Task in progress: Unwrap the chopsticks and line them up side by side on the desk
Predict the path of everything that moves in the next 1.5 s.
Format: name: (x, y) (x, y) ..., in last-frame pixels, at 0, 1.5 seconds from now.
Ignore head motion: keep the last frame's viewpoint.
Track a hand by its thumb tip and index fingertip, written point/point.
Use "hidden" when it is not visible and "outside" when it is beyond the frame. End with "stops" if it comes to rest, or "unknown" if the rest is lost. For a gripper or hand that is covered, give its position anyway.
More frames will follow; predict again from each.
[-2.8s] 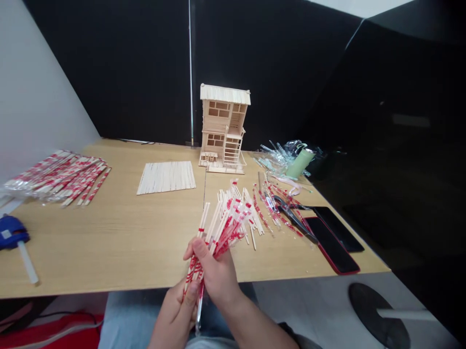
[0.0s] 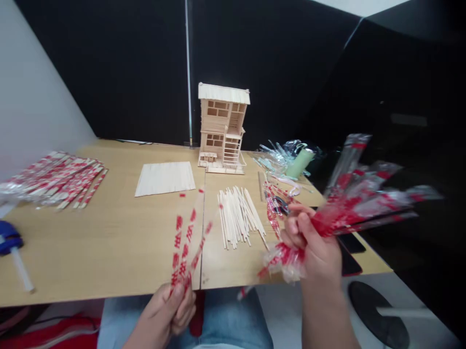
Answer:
bunch of empty red-printed wrappers: (336, 215) (236, 246)
left hand: (179, 282)/(174, 319) (91, 199)/(80, 198)
right hand: (286, 212)/(280, 206) (222, 247)/(217, 261)

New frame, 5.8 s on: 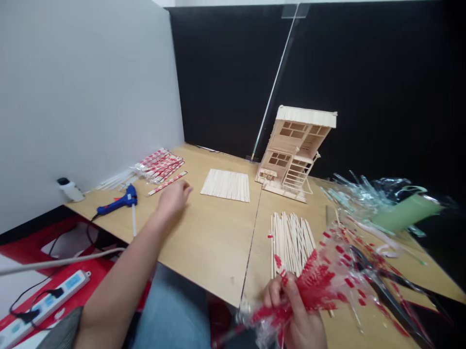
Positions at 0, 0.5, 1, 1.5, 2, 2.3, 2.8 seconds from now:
bunch of empty red-printed wrappers: (309, 289) (283, 294) (284, 254) (287, 264) (327, 261) (362, 254) (347, 252)
few chopsticks in red-printed sleeves: (167, 183) (177, 187) (251, 282) (255, 289) (270, 294) (272, 287) (244, 275)
left hand: (191, 188)/(189, 191) (179, 195)/(173, 191) (248, 290)/(242, 297) (251, 305)/(238, 327) (249, 309)/(230, 334) (237, 307)/(221, 330) (230, 301)/(212, 327)
right hand: (288, 278)/(279, 303) (256, 295)/(268, 294) (261, 251)/(254, 250) (264, 259)/(249, 269) (296, 256)/(280, 257) (328, 247)/(317, 251) (341, 242)/(332, 236)

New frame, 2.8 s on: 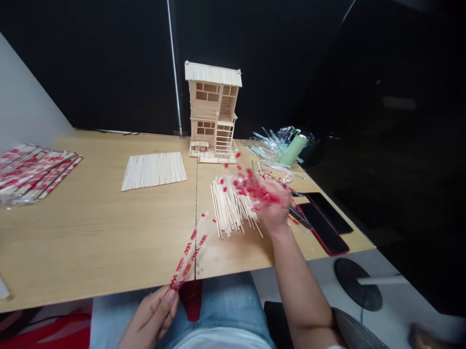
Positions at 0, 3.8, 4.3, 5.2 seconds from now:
bunch of empty red-printed wrappers: (261, 194) hidden (295, 176) (295, 176)
bundle of bare wooden chopsticks: (232, 207) (232, 207) (232, 207) (226, 195)
left hand: (176, 290)/(169, 322) (188, 262)/(183, 281) (187, 266)/(182, 283) (181, 268)/(180, 287)

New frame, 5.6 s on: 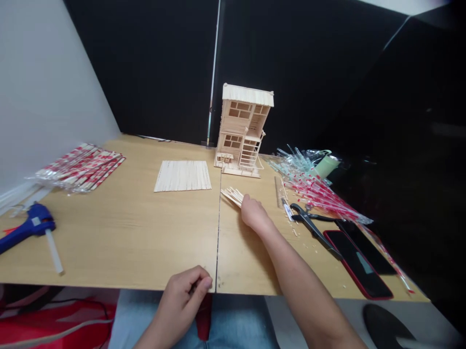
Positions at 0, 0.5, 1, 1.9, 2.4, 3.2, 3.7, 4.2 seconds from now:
bundle of bare wooden chopsticks: (242, 203) (253, 193) (285, 207) (274, 220) (215, 238) (202, 251) (196, 246) (165, 219)
left hand: (210, 274)/(206, 295) (210, 275)/(206, 295) (212, 275)/(208, 291) (217, 267)/(212, 275) (222, 266)/(219, 243) (214, 261)/(214, 261) (212, 254)/(207, 254) (151, 229)/(154, 227)
right hand: (249, 210)/(246, 203) (253, 204)/(250, 195) (270, 207)/(271, 201) (256, 219)/(254, 223) (197, 285)/(197, 270) (193, 258)/(168, 249) (138, 262)/(134, 241) (183, 204)/(178, 194)

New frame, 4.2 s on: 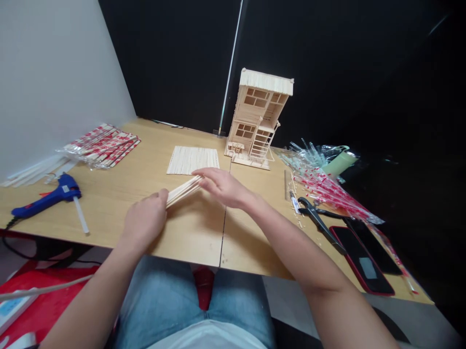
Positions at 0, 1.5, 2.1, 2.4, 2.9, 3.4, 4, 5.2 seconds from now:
left hand: (164, 204)/(166, 202) (196, 207)/(184, 186) (195, 210)/(183, 186) (196, 213)/(184, 189) (195, 215)/(185, 190) (197, 220)/(185, 193) (199, 224)/(186, 196) (154, 181)/(155, 174)
right hand: (196, 180)/(190, 173) (180, 199)/(190, 181) (179, 199)/(190, 181) unknown

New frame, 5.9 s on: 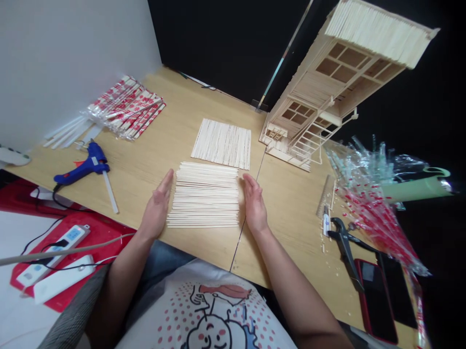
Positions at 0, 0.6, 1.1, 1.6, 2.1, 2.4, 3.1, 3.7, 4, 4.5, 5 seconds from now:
left hand: (156, 188)/(172, 171) (160, 190)/(179, 173) (153, 200)/(174, 180) (161, 200)/(169, 182) (191, 220)/(176, 187) (199, 224)/(190, 191) (209, 222)/(202, 190) (192, 186)/(183, 164) (187, 181)/(179, 163) (182, 171)/(175, 157) (177, 166)/(176, 155)
right hand: (260, 186)/(246, 172) (253, 195)/(242, 178) (254, 203)/(243, 188) (235, 212)/(241, 188) (225, 223)/(238, 193) (223, 224)/(231, 195) (212, 221)/(224, 188) (240, 174)/(241, 162) (246, 173)/(244, 161) stops

